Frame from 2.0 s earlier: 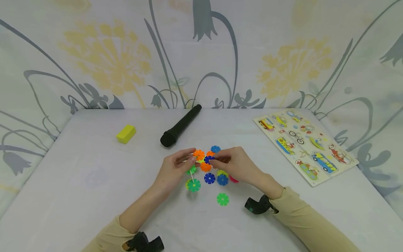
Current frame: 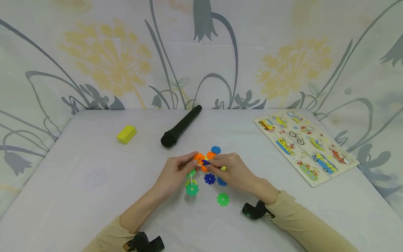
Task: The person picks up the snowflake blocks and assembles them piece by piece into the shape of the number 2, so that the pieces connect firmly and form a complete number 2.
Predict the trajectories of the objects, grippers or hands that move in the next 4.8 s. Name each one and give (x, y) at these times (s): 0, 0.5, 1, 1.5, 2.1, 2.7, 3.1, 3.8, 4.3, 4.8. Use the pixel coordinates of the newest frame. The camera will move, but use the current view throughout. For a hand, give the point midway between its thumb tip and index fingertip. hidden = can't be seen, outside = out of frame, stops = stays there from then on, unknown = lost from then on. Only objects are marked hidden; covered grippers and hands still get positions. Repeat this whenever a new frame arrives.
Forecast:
green, white and orange snowflake block assembly: (193, 167) (191, 164) (195, 167) (194, 157) (191, 167) (187, 171) (186, 169) (184, 167) (183, 165) hidden
left hand: (199, 157) (198, 155) (204, 160) (198, 152) (206, 163) (208, 166) (204, 161) (203, 159) (201, 157) unknown
right hand: (208, 169) (210, 164) (210, 161) (214, 157) (210, 162) (207, 165) (207, 165) (206, 170) (223, 169) (223, 180)

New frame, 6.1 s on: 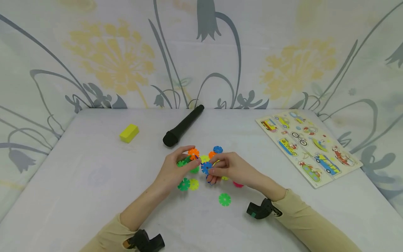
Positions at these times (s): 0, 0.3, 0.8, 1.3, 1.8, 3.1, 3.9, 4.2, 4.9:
right hand: (209, 170) (209, 174) (209, 175) (208, 175) (208, 176) (209, 167) (229, 162) (229, 165) (226, 160)

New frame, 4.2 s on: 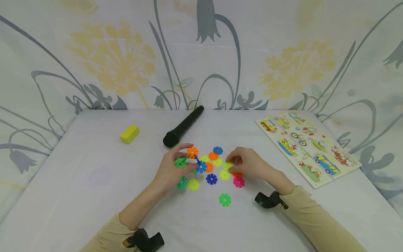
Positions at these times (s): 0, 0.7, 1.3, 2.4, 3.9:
blue snowflake block: (201, 167) (201, 165) (201, 163) (199, 160) (199, 156)
yellow snowflake block: (229, 167) (226, 162) (209, 168) (207, 168) (208, 159)
right hand: (229, 166) (226, 160) (212, 166) (208, 165) (210, 158)

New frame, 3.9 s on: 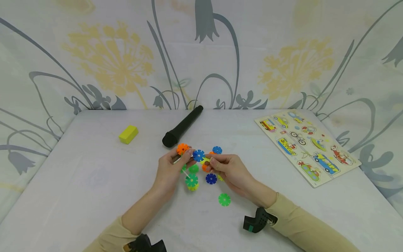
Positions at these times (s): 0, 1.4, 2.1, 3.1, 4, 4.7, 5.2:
green, white and orange snowflake block assembly: (180, 162) (181, 163) (199, 133) (193, 137) stops
dark blue snowflake block: (191, 153) hidden (212, 144) (206, 147) stops
blue snowflake block: (198, 155) (201, 168) (209, 151) (202, 156) stops
yellow snowflake block: (207, 159) (205, 176) (205, 159) (199, 163) hidden hidden hidden
blue snowflake block: (217, 150) (217, 150) (217, 150) (217, 150) (221, 156) (218, 161) (196, 174)
left hand: (194, 150) (198, 154) (190, 150) (204, 156) stops
right hand: (209, 158) (206, 169) (214, 155) (223, 146) (221, 157) (218, 163) (199, 179)

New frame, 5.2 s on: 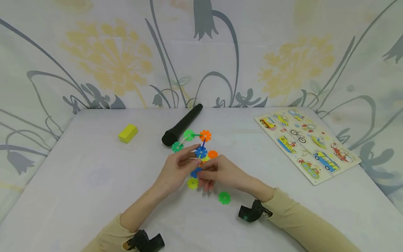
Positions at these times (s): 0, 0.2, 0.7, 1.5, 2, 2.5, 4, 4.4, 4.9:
left hand: (202, 153) (202, 153) (202, 153) (203, 154) (203, 155) (202, 154) (203, 166) (205, 159) (205, 157)
right hand: (199, 178) (199, 177) (198, 174) (197, 173) (199, 172) (206, 159) (211, 153) stops

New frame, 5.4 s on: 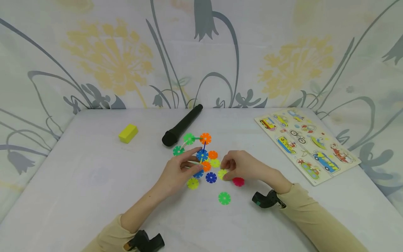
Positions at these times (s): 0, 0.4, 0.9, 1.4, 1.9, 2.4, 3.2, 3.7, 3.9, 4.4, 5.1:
green, white and orange snowflake block assembly: (189, 139) (190, 139) (186, 133) (185, 133) (186, 135) (183, 134) (182, 133) (183, 136) (184, 135) (183, 134) (191, 136)
dark blue snowflake block: (205, 147) (205, 147) (202, 140) (200, 141) (201, 141) (199, 140) (199, 139) (200, 140) (201, 142) (199, 140) (206, 145)
blue snowflake block: (202, 155) (202, 155) (200, 149) (199, 149) (200, 150) (198, 148) (198, 148) (199, 149) (200, 151) (198, 149) (202, 153)
yellow snowflake block: (222, 174) (222, 174) (202, 175) (196, 178) (196, 179) (195, 177) (195, 175) (198, 176) (196, 177) (195, 175) (196, 179)
left hand: (204, 157) (204, 157) (201, 152) (201, 151) (202, 151) (200, 150) (199, 150) (200, 151) (201, 152) (199, 150) (204, 157)
right hand: (224, 173) (223, 173) (205, 174) (200, 177) (198, 177) (193, 180) (193, 178) (196, 180) (194, 180) (193, 179) (208, 155)

